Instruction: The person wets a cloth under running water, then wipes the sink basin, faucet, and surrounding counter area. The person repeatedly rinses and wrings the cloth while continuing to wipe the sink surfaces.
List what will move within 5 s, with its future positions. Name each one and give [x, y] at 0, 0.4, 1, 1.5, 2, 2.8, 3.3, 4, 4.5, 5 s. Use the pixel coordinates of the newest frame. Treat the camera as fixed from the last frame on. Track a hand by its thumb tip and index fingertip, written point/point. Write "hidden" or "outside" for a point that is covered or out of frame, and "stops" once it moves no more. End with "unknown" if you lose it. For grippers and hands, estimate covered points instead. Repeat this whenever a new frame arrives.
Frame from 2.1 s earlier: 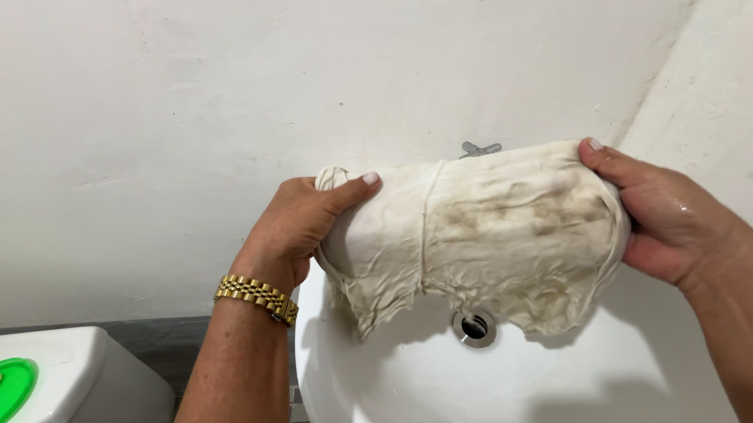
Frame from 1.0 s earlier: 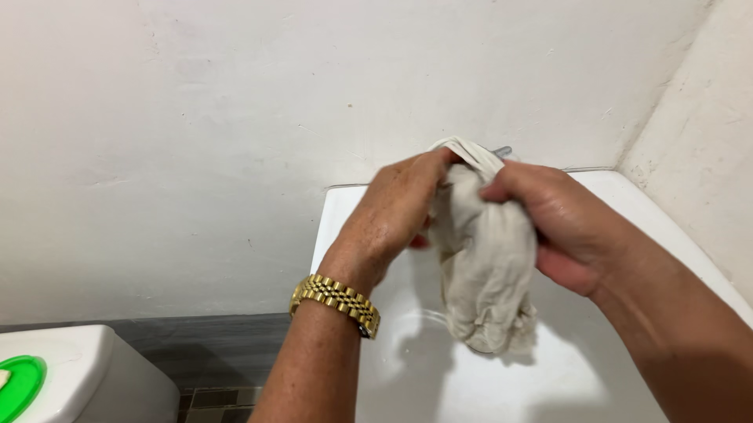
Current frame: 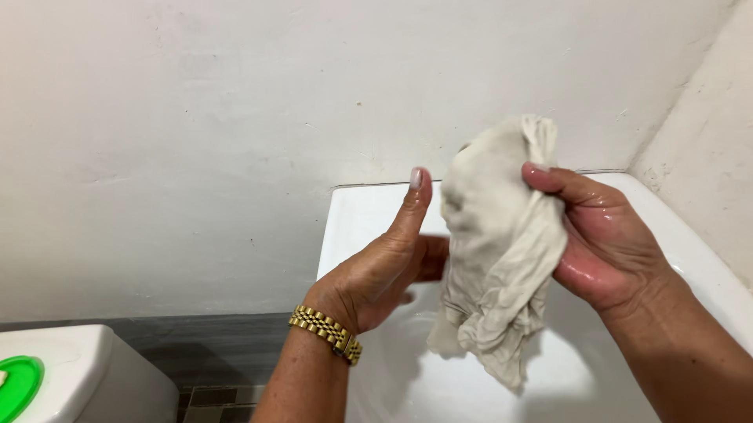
off-white cloth: [500, 244] [455, 232] [436, 242] [477, 269] [451, 253] [475, 272] [476, 249] [600, 279] [569, 181] [528, 207]
left hand: [420, 177]/[453, 240] [417, 179]/[406, 191] [379, 161]/[376, 162] [435, 258]/[427, 231] [406, 185]/[411, 197] [411, 185]/[429, 194] [407, 192]/[443, 215] [526, 225]/[536, 262] [543, 235]/[529, 236] [535, 241]/[528, 238]
right hand: [529, 171]/[492, 168] [506, 220]/[507, 184] [498, 234]/[490, 200] [526, 206]/[487, 186] [489, 213]/[495, 224] [511, 240]/[477, 235] [501, 223]/[472, 210] [623, 246]/[587, 237] [548, 208]/[574, 173] [522, 230]/[527, 199]

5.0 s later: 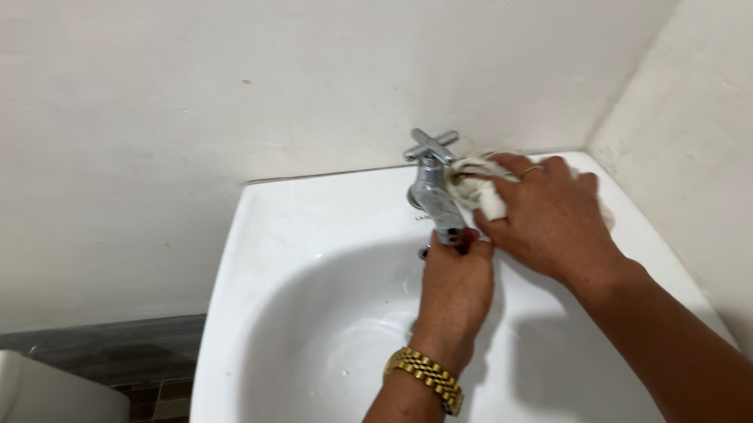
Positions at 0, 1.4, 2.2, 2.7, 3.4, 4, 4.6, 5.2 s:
off-white cloth: [485, 188] [545, 172] [600, 227] [668, 290] [672, 401] outside outside outside
left hand: [485, 239]/[480, 232] [499, 306]/[503, 278] [417, 314]/[402, 251] [341, 367]/[317, 298] [299, 386]/[273, 340] [290, 393]/[275, 340] [290, 370]/[273, 335] [143, 408]/[214, 344]
right hand: [477, 219]/[485, 177] [546, 203]/[560, 172] [600, 276]/[614, 226] [671, 348]/[700, 298] outside/[721, 421] outside outside outside

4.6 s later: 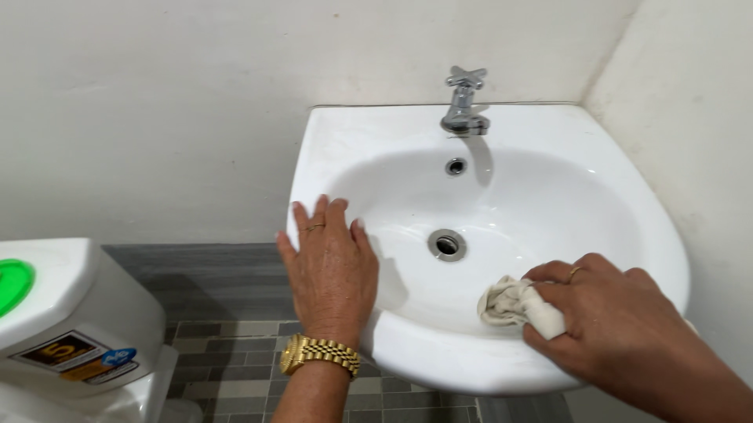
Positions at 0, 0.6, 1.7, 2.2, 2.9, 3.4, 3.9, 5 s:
off-white cloth: [520, 305] [391, 310] [359, 275] [328, 188] [330, 221] [341, 188] [329, 191] [326, 145]
left hand: [357, 221]/[341, 205] [289, 194]/[311, 191] [282, 190]/[302, 189] [294, 186]/[305, 178] [283, 188]/[303, 188] [297, 158]/[309, 163] [283, 160]/[299, 172] [289, 123]/[310, 143]
right hand: [545, 334]/[557, 324] [390, 348]/[371, 303] [352, 304]/[343, 276] [323, 212]/[323, 186] [329, 240]/[319, 208] [332, 216]/[334, 188] [342, 221]/[322, 181] [329, 161]/[327, 140]

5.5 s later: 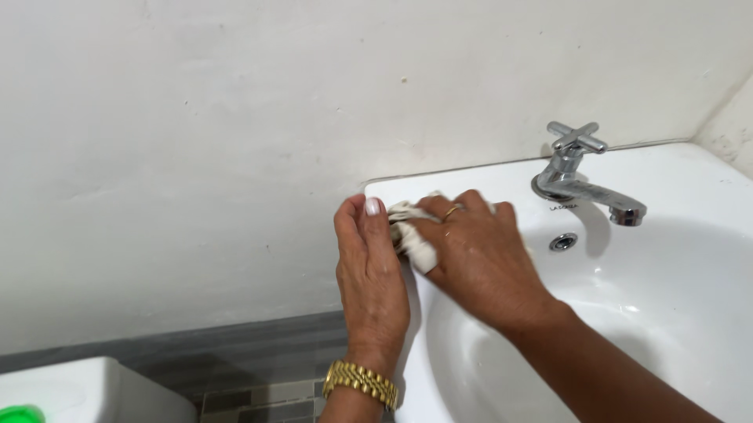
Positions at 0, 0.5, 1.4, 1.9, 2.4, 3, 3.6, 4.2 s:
off-white cloth: [414, 233] [402, 209] [451, 210] [498, 209] [654, 229] [623, 179] [607, 180] [616, 183]
left hand: [373, 201]/[377, 205] [376, 199]/[368, 198] [380, 203]/[368, 200] [439, 207]/[401, 194] [485, 215]/[439, 203] [568, 201]/[521, 195] [570, 195]/[530, 198] [573, 195]/[539, 194]
right hand: [426, 264]/[408, 223] [414, 235]/[414, 206] [461, 236]/[458, 205] [504, 224]/[510, 209] [647, 237]/[662, 253] [612, 175]/[609, 208] [612, 193]/[614, 190] [617, 197]/[615, 180]

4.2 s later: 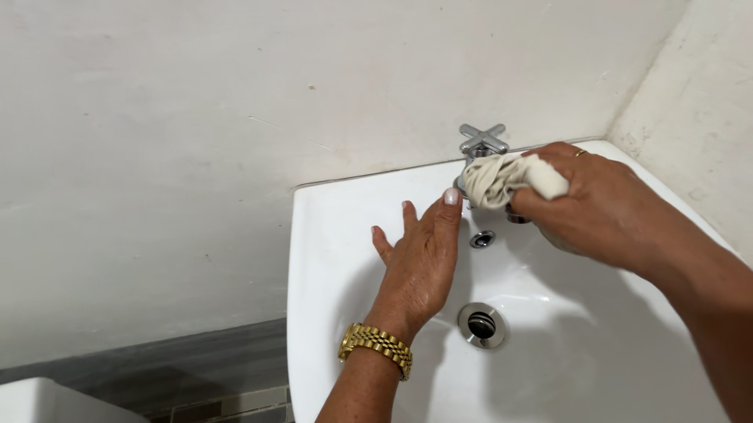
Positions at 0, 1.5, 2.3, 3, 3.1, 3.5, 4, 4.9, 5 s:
off-white cloth: [513, 183] [466, 127] [523, 192] [532, 272] [519, 292] [502, 313] [499, 309] [513, 269] [500, 255]
chrome cross-shaped faucet handle: [482, 137] hidden [471, 145] [474, 142] [474, 142] [473, 143] [467, 144] [479, 144] [479, 144]
left hand: [453, 198]/[452, 197] [459, 150]/[486, 161] [470, 170]/[443, 149] [510, 171]/[438, 156] [520, 167]/[462, 112] [535, 179]/[489, 129] [513, 158]/[487, 143] [441, 249]/[459, 206] [446, 272]/[461, 225]
right hand: [509, 197]/[517, 181] [464, 146]/[486, 132] [528, 152]/[496, 174] [523, 208]/[488, 216] [517, 224]/[480, 237] [485, 255]/[461, 267] [485, 242]/[459, 259] [517, 236]/[509, 233] [496, 247]/[496, 237]

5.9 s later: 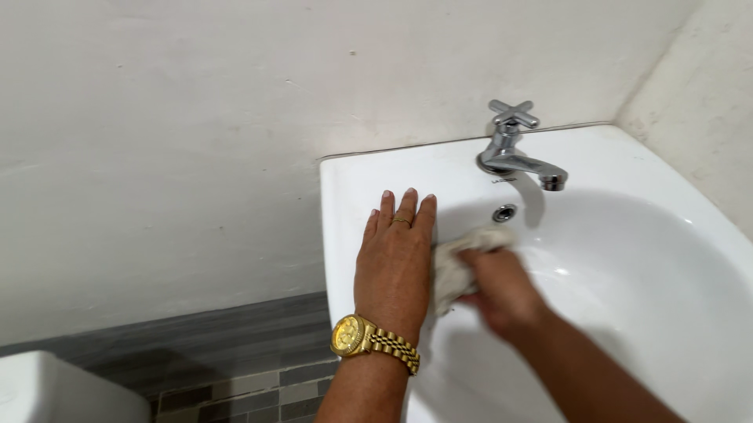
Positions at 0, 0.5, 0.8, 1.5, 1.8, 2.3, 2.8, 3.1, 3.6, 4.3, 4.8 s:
off-white cloth: [459, 264] [446, 268] [490, 271] [435, 298] [498, 363] [462, 358] [444, 357] [548, 312] [495, 284] [567, 213] [548, 180]
left hand: [417, 242]/[427, 195] [408, 259]/[416, 201] [385, 254]/[409, 205] [383, 268]/[403, 208] [371, 271]/[399, 209] [368, 269]/[397, 208] [365, 274]/[397, 213] [359, 275]/[392, 211] [367, 282]/[395, 211] [415, 256]/[434, 189] [434, 247]/[464, 177]
right hand: [463, 252]/[457, 253] [432, 286]/[442, 266] [483, 267]/[509, 247] [434, 314]/[428, 285] [502, 371]/[486, 344] [476, 378]/[462, 343] [458, 375]/[445, 347] [558, 323]/[539, 289] [505, 288]/[488, 264] [575, 202]/[579, 177] [550, 160]/[543, 145]

